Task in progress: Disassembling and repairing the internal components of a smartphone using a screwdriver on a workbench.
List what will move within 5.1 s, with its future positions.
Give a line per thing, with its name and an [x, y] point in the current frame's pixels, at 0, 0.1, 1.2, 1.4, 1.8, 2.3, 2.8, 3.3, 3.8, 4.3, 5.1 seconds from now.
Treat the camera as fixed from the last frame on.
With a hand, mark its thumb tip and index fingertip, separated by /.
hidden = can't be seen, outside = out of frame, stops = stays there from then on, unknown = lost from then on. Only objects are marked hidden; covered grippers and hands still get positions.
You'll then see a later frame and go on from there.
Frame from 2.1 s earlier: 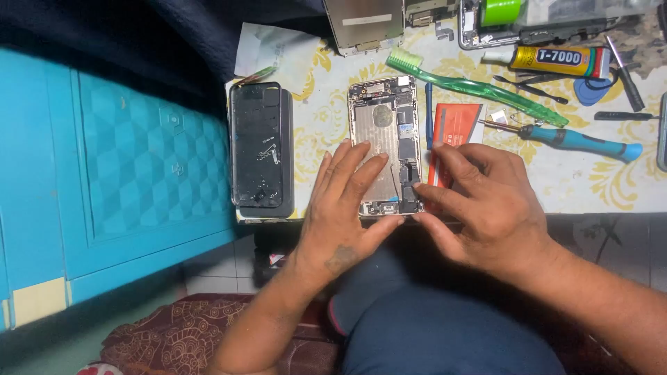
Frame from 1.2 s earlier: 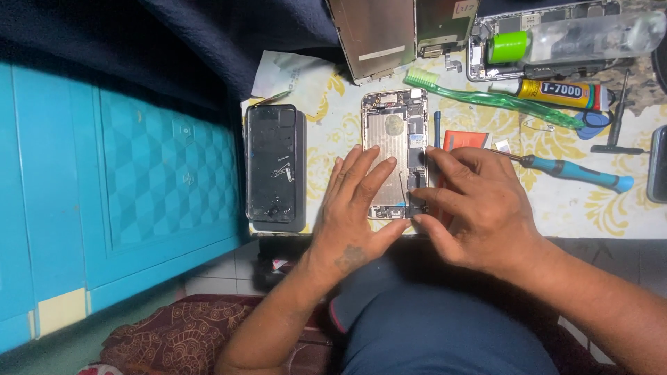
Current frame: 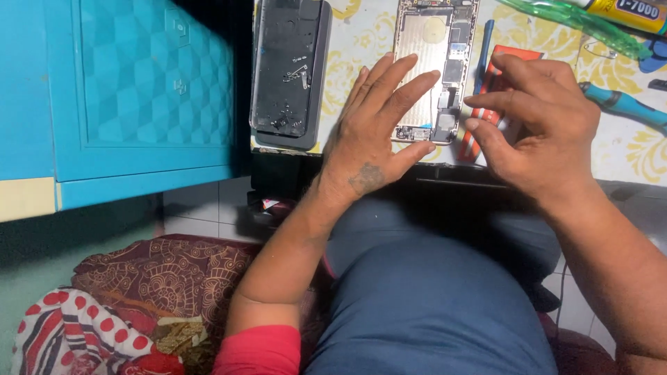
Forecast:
blue precision screwdriver: [617, 102] [617, 102] [617, 102] [617, 102] [617, 102] [603, 95] [666, 92] [576, 45] outside [322, 56] [315, 59]
left hand: [427, 147]/[432, 77] [428, 149]/[432, 78] [423, 143]/[429, 76] [429, 138]/[426, 76] [423, 135]/[420, 72] [408, 131]/[413, 72] [406, 132]/[414, 79] [409, 127]/[412, 79] [410, 129]/[407, 86] [416, 136]/[411, 90] [423, 139]/[414, 122]
right hand: [471, 125]/[474, 101] [473, 118]/[471, 97] [488, 102]/[489, 96] [483, 98]/[482, 100] [514, 104]/[506, 102] [635, 126]/[626, 85] outside [624, 72]/[635, 53] outside [332, 26]/[327, 1] [322, 32]/[317, 10]

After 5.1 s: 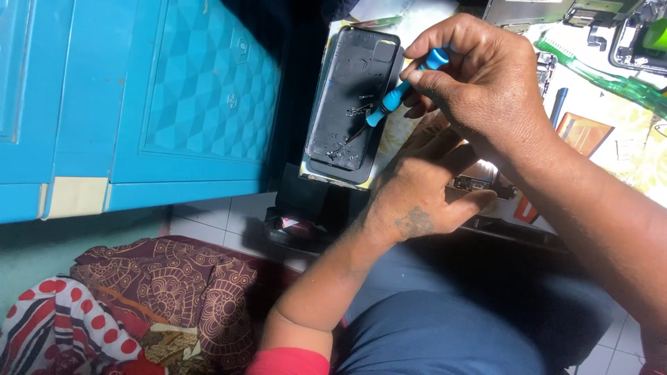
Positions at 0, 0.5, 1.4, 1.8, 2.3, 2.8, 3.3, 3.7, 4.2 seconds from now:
blue precision screwdriver: [392, 100] [395, 97] [665, 57] outside [654, 66] [651, 65] [651, 64] [662, 63] outside
left hand: [492, 198]/[481, 178] [490, 199]/[483, 170] [502, 138]/[522, 98] [508, 145]/[537, 106] [504, 142]/[525, 113] [511, 135]/[522, 114] [510, 122]/[517, 112] [503, 125]/[510, 112] [510, 132]/[510, 119]
right hand: [411, 78]/[413, 57] [417, 72]/[417, 53] outside outside outside outside outside outside outside

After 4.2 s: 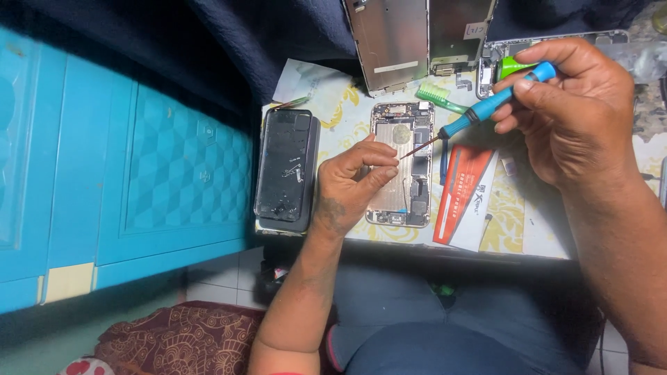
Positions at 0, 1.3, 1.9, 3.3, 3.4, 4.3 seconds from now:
blue precision screwdriver: [480, 111] [469, 121] stops
left hand: [398, 175]/[393, 166] [373, 160]/[388, 161] [379, 162]/[390, 162] [376, 159]/[383, 153] stops
right hand: [521, 85]/[523, 57] [516, 105]/[526, 67] stops

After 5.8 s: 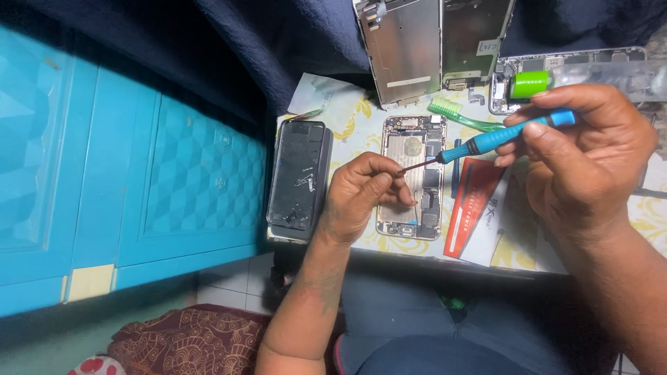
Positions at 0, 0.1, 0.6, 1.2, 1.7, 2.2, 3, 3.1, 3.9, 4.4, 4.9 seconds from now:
right hand: [530, 131]/[544, 99] [531, 131]/[542, 100] [532, 132]/[544, 101] [531, 133]/[542, 104] [535, 135]/[548, 104] [542, 136]/[555, 104] [537, 139]/[553, 107] [536, 138]/[552, 106] [530, 142]/[548, 112] [528, 142]/[544, 115] [529, 143]/[549, 119]

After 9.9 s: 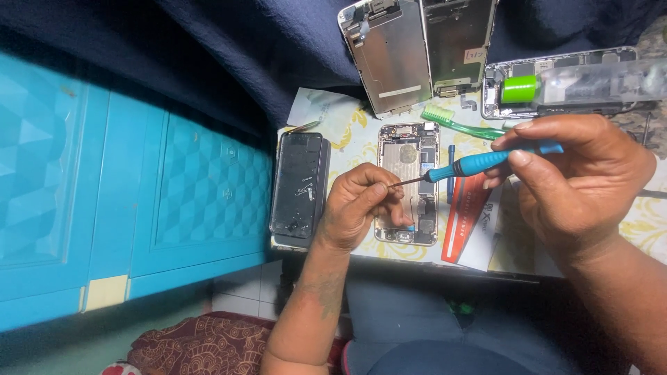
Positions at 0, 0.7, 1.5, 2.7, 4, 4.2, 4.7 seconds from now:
blue precision screwdriver: [471, 165] [469, 167] [466, 165] [478, 154] [482, 154] [493, 153] [487, 171]
left hand: [385, 189]/[392, 186] [385, 188]/[390, 184] [391, 191]/[396, 185] [395, 195]/[398, 179] [391, 196]/[398, 178] [390, 195]/[392, 175] [409, 219]/[414, 169]
right hand: [514, 158]/[533, 136] [510, 161]/[524, 136] [486, 162]/[517, 111] [502, 146]/[540, 81] [508, 146]/[544, 82] [524, 143]/[559, 73] [517, 160]/[553, 90]

